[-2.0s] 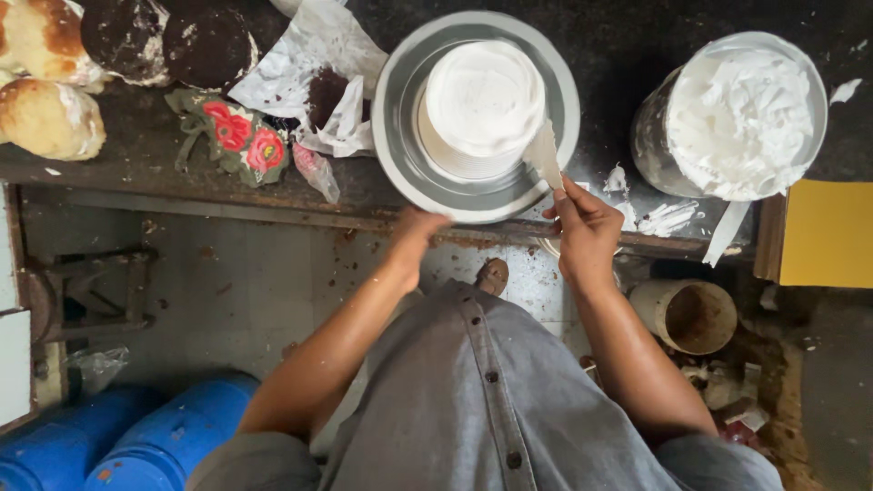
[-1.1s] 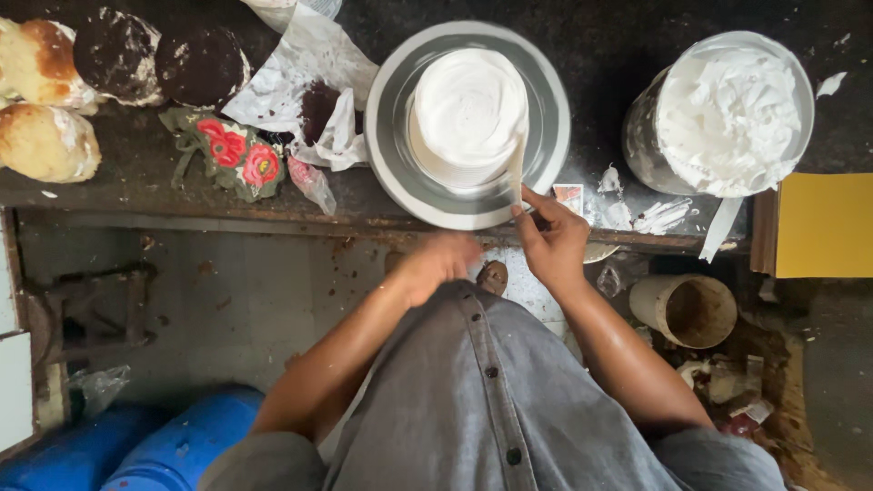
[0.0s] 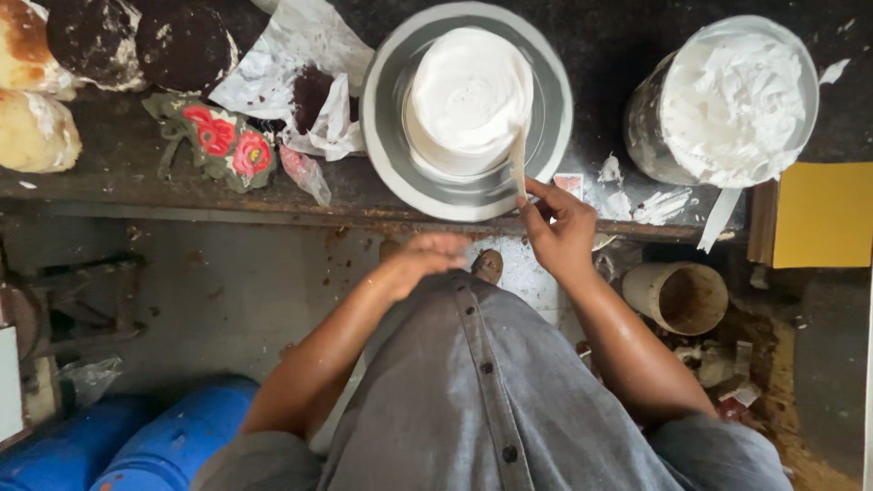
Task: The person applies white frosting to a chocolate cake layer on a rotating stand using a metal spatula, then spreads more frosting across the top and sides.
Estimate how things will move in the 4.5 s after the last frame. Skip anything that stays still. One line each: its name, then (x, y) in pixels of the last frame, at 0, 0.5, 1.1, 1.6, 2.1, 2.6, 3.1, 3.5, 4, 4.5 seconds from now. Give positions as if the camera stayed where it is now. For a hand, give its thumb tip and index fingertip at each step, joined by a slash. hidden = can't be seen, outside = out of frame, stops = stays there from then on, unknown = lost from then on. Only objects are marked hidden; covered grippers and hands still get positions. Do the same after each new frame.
round grey cake turntable: (467, 112) (467, 119) (453, 113) (463, 116) (462, 112) (460, 111) (467, 113) (470, 120) (464, 120) (489, 126)
white frosted cake: (469, 100) (471, 102) (455, 99) (466, 99) (468, 98) (467, 100) (472, 106) (473, 107) (470, 110) (497, 115)
white triangular icing scraper: (518, 161) (579, 213) (672, 176) (563, 135) (511, 160) (512, 162) (518, 165) (515, 205) (680, 172) (570, 162)
left hand: (455, 255)/(459, 242) (400, 181)/(410, 183) (410, 192)/(413, 194) (372, 89)/(369, 92) (400, 198)/(402, 196) (455, 242)/(455, 235) (408, 200)/(409, 187) (372, 177)/(390, 163) (392, 179)/(416, 178) (402, 178)/(411, 173)
right hand: (522, 201)/(523, 179) (607, 231)/(608, 227) (666, 212)/(667, 188) (584, 156)/(586, 142) (509, 195)/(519, 172) (506, 195)/(519, 170) (511, 199)/(524, 177) (541, 229)/(544, 215) (657, 200)/(655, 198) (620, 196)/(632, 192)

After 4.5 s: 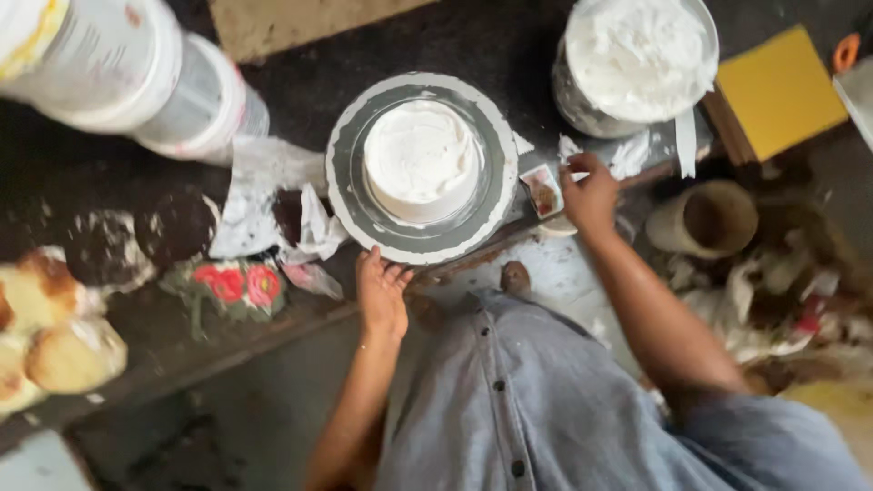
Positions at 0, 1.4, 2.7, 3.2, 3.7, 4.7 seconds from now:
round grey cake turntable: (421, 169) (383, 197) (383, 197) (383, 197) (383, 197) (406, 180)
white frosted cake: (420, 160) (375, 192) (375, 192) (375, 192) (375, 192) (400, 169)
long metal spatula: (686, 143) (734, 114) (696, 98) (689, 187) (537, 140) (448, 170)
left hand: (370, 247)/(377, 238) (691, 197)/(687, 202) (611, 217)/(636, 166) (605, 253)/(592, 259) (517, 237)/(511, 236) (379, 266)/(387, 264)
right hand: (563, 167)/(572, 158) (689, 222)/(690, 216) (637, 161)/(637, 167) (669, 120)/(663, 119) (539, 234)/(520, 184) (513, 205)/(513, 193)

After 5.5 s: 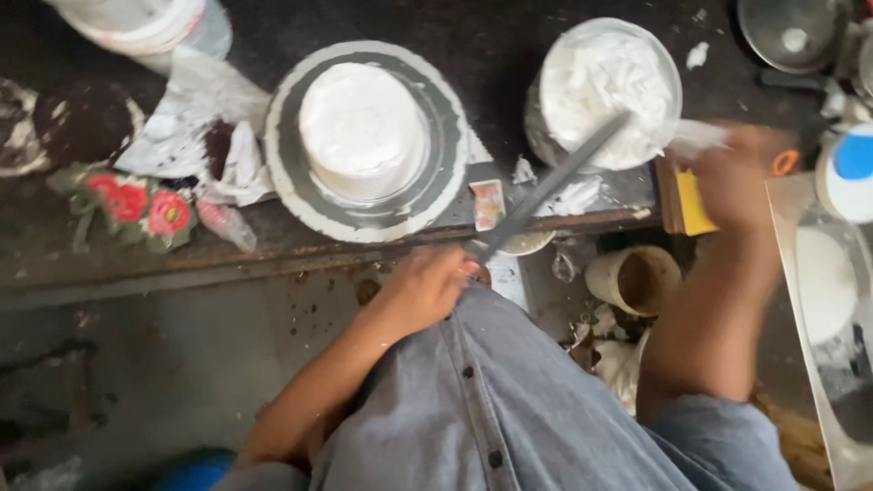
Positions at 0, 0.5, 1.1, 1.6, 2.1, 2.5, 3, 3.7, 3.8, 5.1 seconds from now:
round grey cake turntable: (367, 142) (367, 142) (351, 139) (335, 140) (335, 140) (335, 140) (340, 138) (346, 149) (346, 149) (350, 140)
white frosted cake: (362, 130) (362, 130) (353, 123) (335, 123) (335, 123) (335, 123) (341, 121) (343, 134) (343, 134) (352, 125)
long metal spatula: (548, 187) (506, 117) (423, 111) (408, 115) (506, 149) (435, 111) (404, 126) (596, 280) (549, 187) (398, 120)
left hand: (474, 275)/(460, 274) (466, 265)/(446, 257) (320, 221)/(315, 202) (404, 242)/(403, 221) (448, 247)/(450, 244) (435, 270)/(426, 262) (348, 238)/(355, 239) (484, 304)/(475, 303) (476, 289)/(477, 287) (311, 227)/(308, 212)
right hand: (695, 174)/(704, 162) (497, 204)/(514, 158) (461, 168)/(463, 150) (422, 179)/(415, 182) (610, 165)/(624, 139) (455, 195)/(466, 164) (440, 189)/(444, 174) (613, 166)/(612, 147) (674, 153)/(675, 128) (438, 183)/(447, 173)

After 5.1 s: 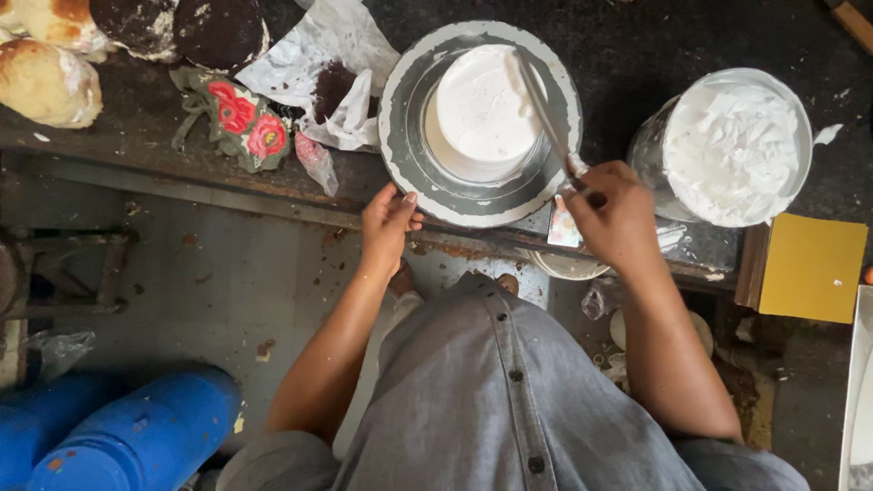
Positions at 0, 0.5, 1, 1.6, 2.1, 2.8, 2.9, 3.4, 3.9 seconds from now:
round grey cake turntable: (480, 124) (495, 123) (495, 123) (508, 122) (483, 115) (480, 116) (492, 123) stops
white frosted cake: (486, 110) (493, 108) (493, 108) (512, 106) (489, 102) (487, 105) (497, 112) stops
long metal spatula: (548, 120) (552, 123) (702, 256) (642, 148) (606, 118) (484, 147) (479, 163) (627, 255) (656, 140)
left hand: (415, 197)/(413, 181) (528, 261)/(526, 250) (586, 294)/(568, 292) (422, 119)/(375, 101) (407, 172)/(415, 177) (439, 198)/(443, 204) (463, 219)/(468, 230) (562, 288)/(555, 288) (565, 268)/(550, 264)
right hand: (568, 193)/(578, 185) (546, 214)/(542, 203) (828, 243)/(834, 235) (617, 246)/(631, 191) (612, 188)/(633, 178) (528, 198)/(529, 184) (512, 213)/(500, 186) (758, 223)/(767, 209) (598, 236)/(635, 179)

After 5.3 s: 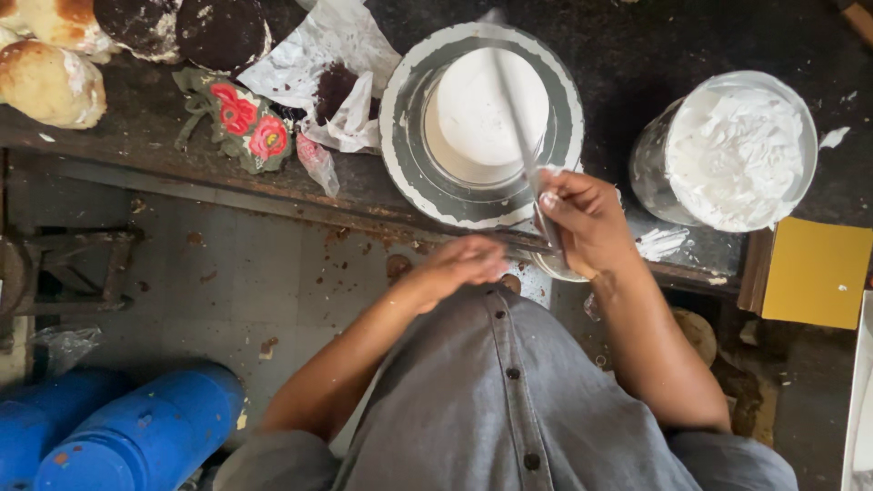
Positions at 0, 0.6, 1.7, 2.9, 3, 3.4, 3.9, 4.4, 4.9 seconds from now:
long metal spatula: (522, 140) (633, 190) (548, 112) (660, 145) (607, 129) (575, 125) (522, 130) (630, 124) (652, 160)
left hand: (489, 239)/(497, 247) (557, 264)/(545, 278) (433, 196)/(415, 176) (577, 252)/(564, 250) (569, 273)/(555, 259) (430, 197)/(421, 184) (443, 208)/(432, 197) (543, 247)/(543, 263) (551, 245)/(549, 253)
right hand: (539, 201)/(530, 183) (751, 225)/(751, 198) (566, 179)/(574, 164) (624, 227)/(639, 189) (573, 228)/(610, 174) (578, 203)/(592, 183) (541, 204)/(549, 187) (585, 221)/(581, 215) (718, 222)/(712, 199)

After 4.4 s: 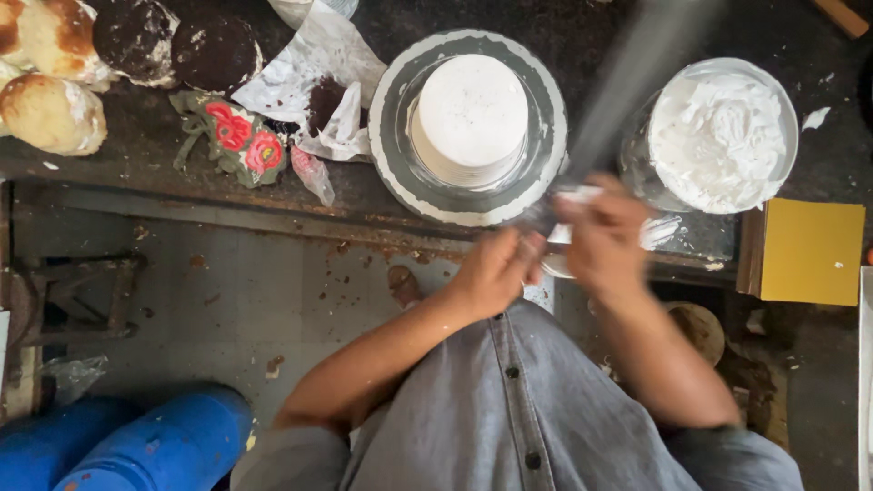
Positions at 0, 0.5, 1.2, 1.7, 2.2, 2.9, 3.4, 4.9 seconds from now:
round grey cake turntable: (468, 128) (468, 128) (475, 123) (472, 123) (457, 127) (457, 127) (467, 125) (426, 118)
white frosted cake: (471, 117) (471, 117) (481, 112) (478, 112) (464, 115) (464, 115) (473, 113) (427, 101)
long metal spatula: (607, 116) (632, 149) (564, 115) (521, 127) (581, 97) (625, 118) (579, 104) (592, 205)
left hand: (534, 240)/(535, 256) (542, 238)/(541, 246) (419, 196)/(412, 184) (427, 207)/(401, 183) (522, 244)/(527, 238) (536, 242)/(537, 232) (427, 205)/(424, 205) (503, 262)/(500, 252)
right hand: (573, 212)/(568, 207) (705, 206)/(698, 184) (581, 191)/(591, 176) (547, 196)/(556, 185) (553, 205)/(552, 205) (564, 216)/(584, 163) (591, 176)/(607, 165) (722, 167)/(729, 155)

